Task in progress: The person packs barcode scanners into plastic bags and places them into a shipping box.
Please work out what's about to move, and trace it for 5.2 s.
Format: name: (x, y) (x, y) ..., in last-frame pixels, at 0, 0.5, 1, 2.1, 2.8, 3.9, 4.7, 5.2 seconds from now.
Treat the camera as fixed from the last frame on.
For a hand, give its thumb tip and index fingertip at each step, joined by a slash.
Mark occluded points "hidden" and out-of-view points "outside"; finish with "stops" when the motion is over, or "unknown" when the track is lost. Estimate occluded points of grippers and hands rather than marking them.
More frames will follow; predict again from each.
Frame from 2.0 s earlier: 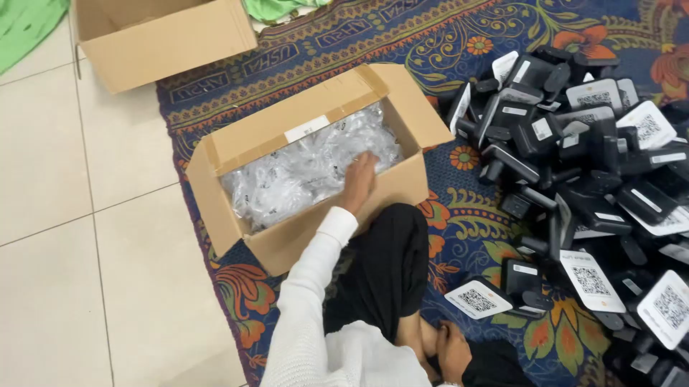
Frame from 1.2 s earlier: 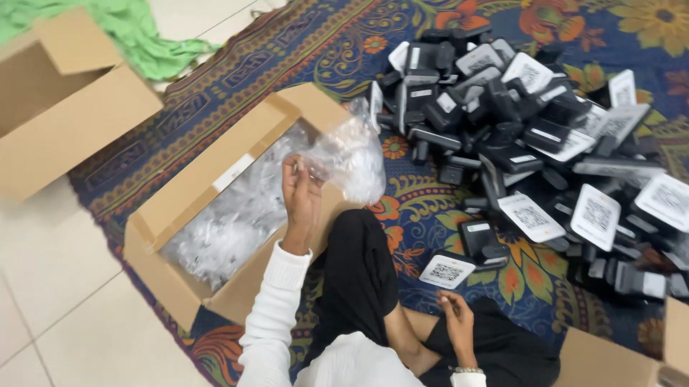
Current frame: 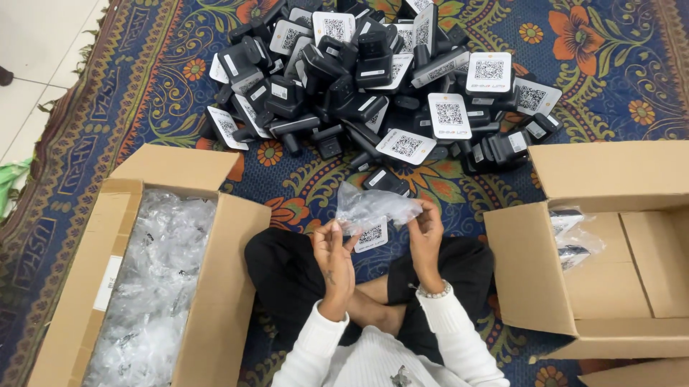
clear plastic bag: (375, 206) (392, 237) (402, 251) (372, 261) (379, 247) (393, 254) stops
left hand: (335, 228)/(336, 224) (345, 220)/(335, 210) (377, 228)/(383, 216) (334, 200)/(332, 201) (337, 214)/(335, 206) (349, 222)/(348, 212) (346, 221)/(343, 211) (349, 224)/(348, 222)
right hand: (410, 212)/(415, 201) (412, 221)/(401, 220) (400, 217)/(417, 232) (398, 251)/(400, 225) (438, 220)/(436, 221) (449, 211)/(447, 213) (454, 211)/(453, 212) (449, 214)/(448, 216)

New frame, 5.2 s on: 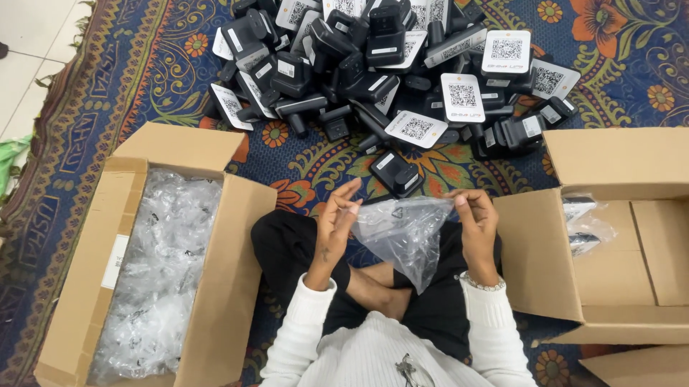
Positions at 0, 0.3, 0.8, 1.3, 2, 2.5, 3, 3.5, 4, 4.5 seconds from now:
clear plastic bag: (405, 234) (409, 251) (428, 222) (413, 234) (417, 229) (412, 224) (411, 202) (383, 198) (381, 212) (381, 208)
left hand: (358, 205)/(357, 204) (353, 202)/(354, 203) (398, 200)/(395, 197) (349, 203)/(347, 200) (317, 193)/(316, 195) (318, 190)/(318, 191) (334, 197)/(340, 200) (321, 195)/(321, 195) (324, 197)/(324, 198) (325, 200)/(329, 192)
right hand: (460, 198)/(459, 200) (459, 197)/(457, 199) (445, 195)/(438, 190) (458, 223)/(471, 200) (507, 223)/(515, 229) (483, 214)/(502, 198) (490, 185)/(497, 191) (448, 213)/(446, 207) (447, 237)/(442, 235) (439, 224)/(432, 230)

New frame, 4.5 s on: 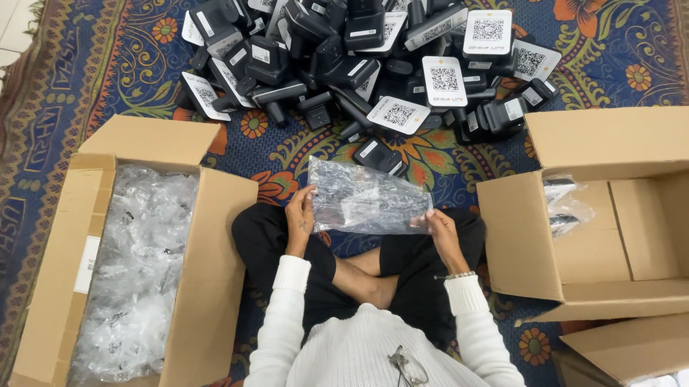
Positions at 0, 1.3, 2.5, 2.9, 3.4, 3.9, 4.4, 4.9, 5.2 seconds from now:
clear plastic bag: (368, 200) (355, 216) (361, 219) (362, 215) (359, 182) (357, 183) (347, 193) (356, 207) (368, 207)
black scanner with white QR face: (362, 205) (362, 205) (362, 205) (362, 205) (362, 205) (362, 205) (358, 206) (415, 210) (444, 228)
left hand: (310, 195)/(314, 186) (313, 223)/(315, 193) (319, 235)/(320, 200) (317, 232)/(314, 197) (298, 192)/(290, 172) (338, 199)/(335, 190) (329, 204)/(329, 185) (337, 212)/(342, 190) (363, 214)/(367, 193)
right hand: (427, 215)/(421, 221) (405, 217)/(412, 202) (430, 201)/(430, 191) (421, 217)/(428, 201) (411, 182)/(419, 163) (349, 192)/(342, 177) (363, 199)/(361, 175) (432, 203)/(436, 202) (472, 231)/(461, 224)

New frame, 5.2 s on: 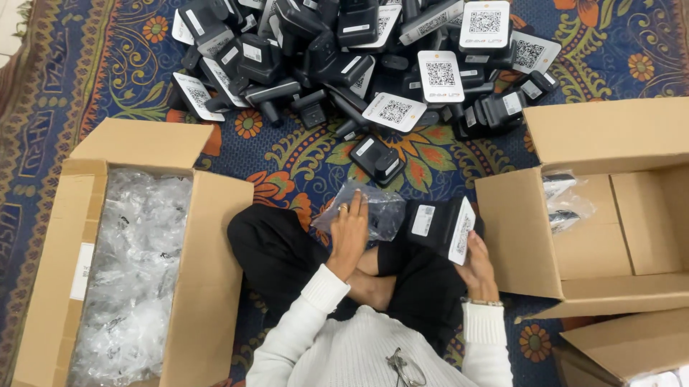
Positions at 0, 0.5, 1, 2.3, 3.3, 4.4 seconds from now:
clear plastic bag: (363, 211) (349, 211) (348, 207) (387, 227) (364, 210) (365, 215)
black scanner with white QR face: (441, 228) (414, 225) (404, 236) (382, 215) (356, 199) (368, 205)
left hand: (358, 218)/(362, 196) (362, 235)/(368, 200) (357, 235)/(369, 200) (400, 279)/(418, 255) (355, 262)/(362, 239) (365, 266)/(366, 265)
right hand: (470, 231)/(458, 225) (434, 228)/(428, 219) (425, 237)/(428, 224) (391, 231)/(383, 231) (359, 216)/(380, 197) (375, 225)/(369, 217)

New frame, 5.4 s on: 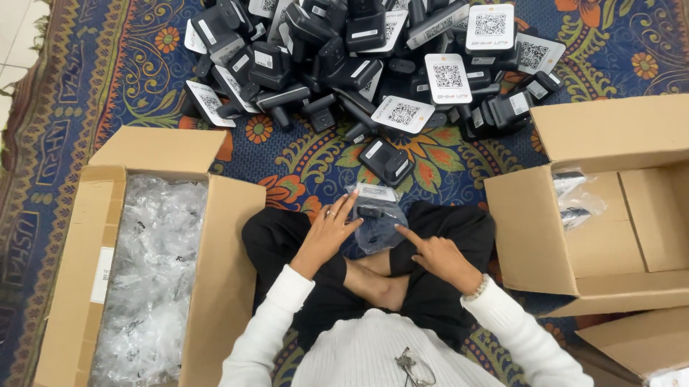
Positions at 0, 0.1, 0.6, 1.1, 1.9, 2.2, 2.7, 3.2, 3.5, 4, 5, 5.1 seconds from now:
clear plastic bag: (376, 218) (377, 216) (379, 210) (381, 204) (378, 200) (386, 208) (528, 217) (553, 257) (538, 258) (577, 227) (587, 254) (587, 254)
black scanner with white QR face: (377, 204) (377, 203) (379, 209) (380, 201) (378, 197) (387, 206) (537, 217) (551, 256) (536, 255) (566, 223) (584, 257) (584, 257)
left hand: (344, 227)/(360, 217) (352, 222)/(362, 211) (353, 214)/(343, 211) (356, 208)/(360, 173) (364, 224)/(377, 194) (375, 240)/(390, 214) (442, 248)/(470, 226) (459, 264)/(483, 246) (458, 264)/(481, 247) (451, 257)/(471, 244) (410, 256)/(431, 227) (409, 254)/(431, 226)
right hand: (415, 260)/(400, 223) (409, 244)/(393, 212) (404, 213)/(415, 210) (402, 203)/(407, 194) (387, 227)/(390, 212) (396, 212)/(390, 209) (571, 235)/(561, 220) (594, 256)/(583, 248) (555, 255)/(552, 243) (575, 209)/(570, 192) (511, 105)/(542, 96) (508, 107)/(528, 107)

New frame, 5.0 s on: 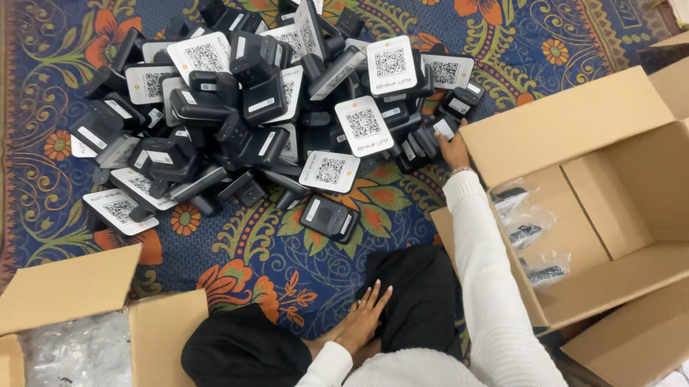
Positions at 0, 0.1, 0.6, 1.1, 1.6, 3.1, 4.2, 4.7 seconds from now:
black scanner with white QR face: (437, 133) (436, 138) (387, 226) (329, 287) (306, 328) stops
clear plastic bag: hidden hidden hidden hidden hidden outside (125, 358) (301, 332)
left hand: (376, 322)/(389, 287) (374, 321)/(388, 285) (363, 277)/(373, 266) (330, 283)/(323, 268) (212, 335)/(200, 323) outside outside (276, 375)/(249, 363)
right hand: (439, 131)/(466, 116) (437, 133)/(457, 126) (420, 228)/(407, 218) (357, 288)/(353, 261) (283, 334)/(278, 324) outside (145, 348)/(140, 339) (337, 336)/(336, 331)

